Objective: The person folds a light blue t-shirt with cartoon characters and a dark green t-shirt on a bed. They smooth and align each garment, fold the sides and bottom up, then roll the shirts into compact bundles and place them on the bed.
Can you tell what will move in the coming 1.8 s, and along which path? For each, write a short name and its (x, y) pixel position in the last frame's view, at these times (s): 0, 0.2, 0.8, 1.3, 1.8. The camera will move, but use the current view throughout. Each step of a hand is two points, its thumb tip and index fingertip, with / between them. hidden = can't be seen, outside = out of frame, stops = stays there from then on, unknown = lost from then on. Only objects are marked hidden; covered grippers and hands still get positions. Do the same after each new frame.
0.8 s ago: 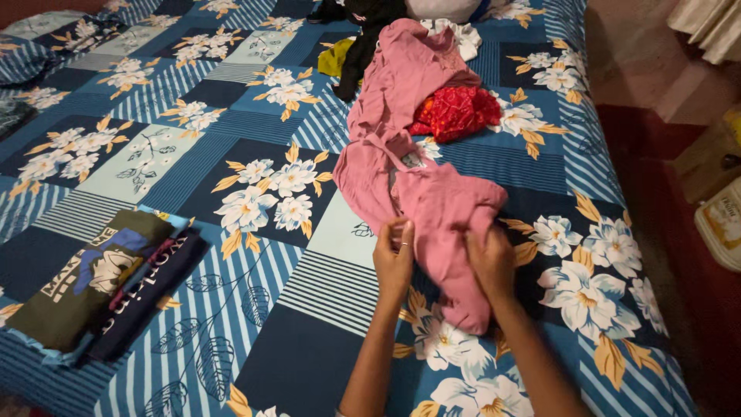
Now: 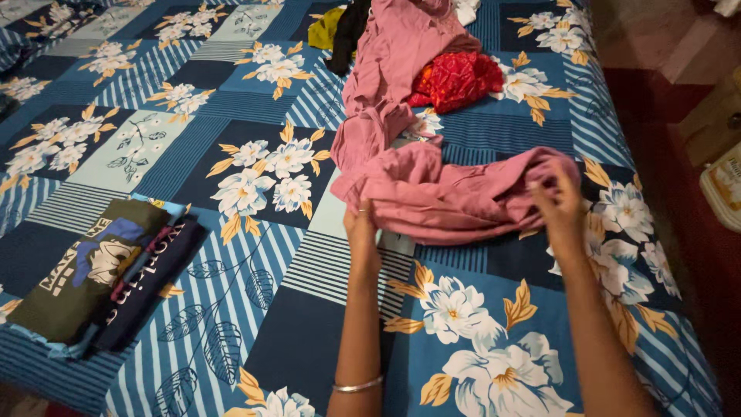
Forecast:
pink garment: (452, 199) (446, 202) (448, 193) (416, 210) (403, 212)
left hand: (368, 202)/(371, 199) (412, 209)/(406, 208) (354, 209)/(352, 210) (380, 212)/(339, 189) (364, 204)/(331, 188)
right hand: (528, 188)/(549, 162) (445, 261)/(452, 215) (560, 184)/(564, 174) (466, 226)/(470, 195) (438, 162)/(442, 160)

